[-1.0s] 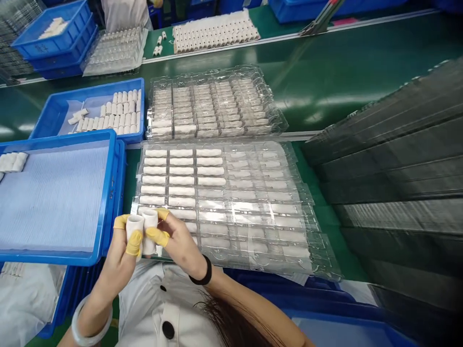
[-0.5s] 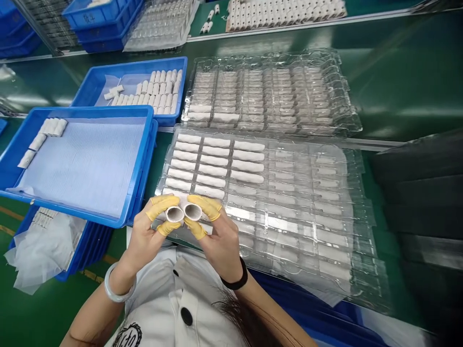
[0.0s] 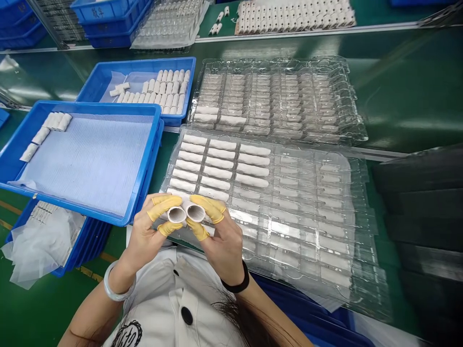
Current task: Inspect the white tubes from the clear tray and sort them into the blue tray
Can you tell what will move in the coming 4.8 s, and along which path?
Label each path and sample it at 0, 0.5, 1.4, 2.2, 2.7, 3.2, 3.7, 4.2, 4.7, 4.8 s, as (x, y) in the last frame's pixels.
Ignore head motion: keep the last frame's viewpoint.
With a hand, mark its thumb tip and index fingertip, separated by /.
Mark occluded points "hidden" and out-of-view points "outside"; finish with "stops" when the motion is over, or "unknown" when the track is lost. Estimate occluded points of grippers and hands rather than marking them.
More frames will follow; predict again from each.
white tube: (176, 213) (174, 228) (176, 208) (179, 214) (184, 216) (172, 208) (172, 208) (176, 212) (173, 209) (173, 208)
white tube: (195, 212) (193, 229) (198, 211) (205, 217) (202, 215) (204, 212) (201, 213) (210, 219) (201, 217) (201, 217)
left hand: (181, 220)/(183, 202) (176, 208)/(182, 207) (163, 200)/(177, 196) (173, 194)/(185, 198) (185, 199)/(189, 201) (167, 193)/(187, 196) (166, 190)/(187, 194) (171, 191)/(186, 203) stops
right hand: (189, 216)/(189, 201) (190, 211)/(182, 205) (198, 199)/(189, 201) (204, 199)/(193, 200) (200, 200)/(192, 203) (214, 195)/(198, 183) (211, 197)/(198, 182) (214, 199)/(196, 198) (218, 194)/(197, 188) (216, 194)/(196, 188)

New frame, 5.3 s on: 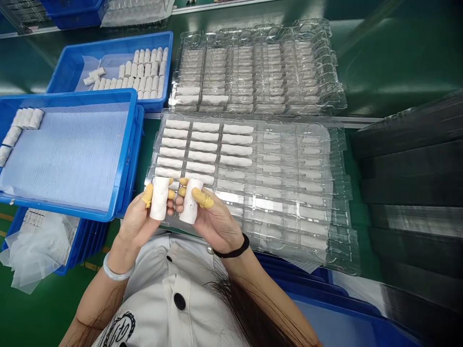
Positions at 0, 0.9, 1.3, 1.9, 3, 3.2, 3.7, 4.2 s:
white tube: (159, 199) (158, 197) (162, 198) (157, 196) (161, 197) (163, 195) (210, 172) (228, 164)
white tube: (190, 201) (187, 200) (193, 203) (188, 201) (196, 197) (194, 195) (250, 192) (281, 165)
left hand: (153, 180)/(170, 189) (150, 178)/(172, 183) (154, 180)/(175, 187) (153, 181)/(169, 185) (154, 180)/(176, 188) (159, 180)/(178, 187) (214, 173)/(216, 161) (234, 184)/(252, 176)
right hand: (190, 187)/(181, 183) (193, 185)/(180, 172) (193, 186)/(182, 186) (200, 181)/(179, 173) (196, 184)/(189, 179) (203, 178)/(191, 175) (253, 185)/(247, 181) (280, 163)/(275, 155)

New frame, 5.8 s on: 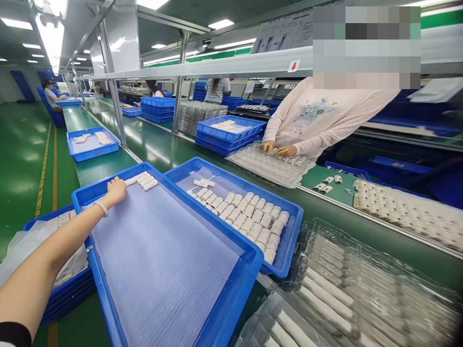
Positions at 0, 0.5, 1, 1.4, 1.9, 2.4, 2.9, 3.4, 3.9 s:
left hand: (126, 189)/(123, 183) (133, 188)/(130, 182) (171, 222)/(166, 227) outside unknown

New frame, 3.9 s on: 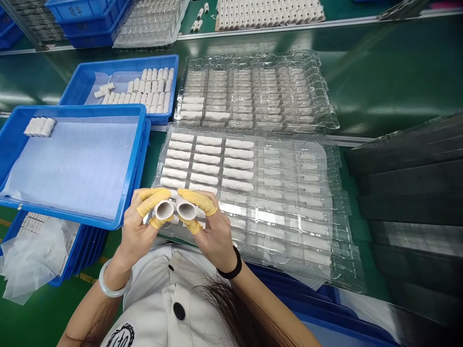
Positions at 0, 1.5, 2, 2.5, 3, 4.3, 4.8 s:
white tube: (186, 210) (189, 204) (190, 204) (190, 205) (192, 208) (196, 210) (196, 211)
left hand: (168, 213)/(170, 194) (155, 198)/(167, 195) (157, 196)/(169, 195) (158, 200)/(170, 197) (160, 201)/(169, 198) (168, 195)/(178, 190) (162, 190)/(178, 192)
right hand: (182, 212)/(181, 196) (187, 192)/(178, 195) (189, 191)/(180, 196) (189, 192)/(182, 197) (191, 193)/(185, 198) (206, 188)/(181, 193) (201, 189)/(179, 188)

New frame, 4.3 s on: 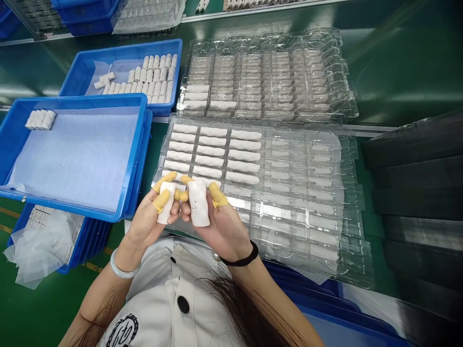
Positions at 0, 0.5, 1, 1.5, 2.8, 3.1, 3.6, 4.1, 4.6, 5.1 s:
left hand: (170, 187)/(180, 182) (163, 183)/(180, 184) (162, 183)/(178, 183) (160, 181)/(176, 187) (156, 182)/(172, 180) (160, 184)/(175, 187) (158, 181)/(177, 183) (159, 180)/(177, 182) (162, 181)/(179, 190) (163, 180)/(182, 192)
right hand: (209, 181)/(183, 185) (204, 181)/(181, 180) (198, 188)/(182, 188) (198, 185)/(181, 185) (200, 187)/(185, 175) (195, 194)/(189, 188) (205, 184)/(185, 179) (199, 189)/(187, 188) (204, 184)/(182, 179) (203, 191)/(184, 183)

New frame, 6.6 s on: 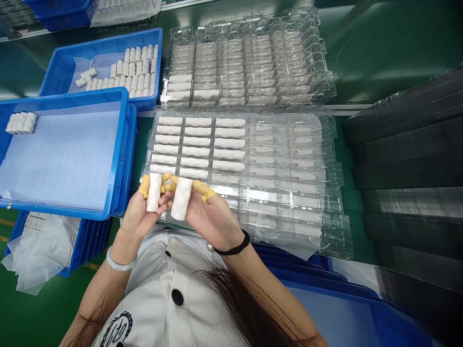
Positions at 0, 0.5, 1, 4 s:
white tube: (153, 192) (163, 186) (168, 187) hidden
left hand: (147, 174)/(169, 178) (181, 188)/(171, 173) (181, 187)/(175, 174) (45, 122)/(45, 125)
right hand: (191, 180)/(172, 175) (189, 180)/(176, 177) (192, 179)/(187, 182) unknown

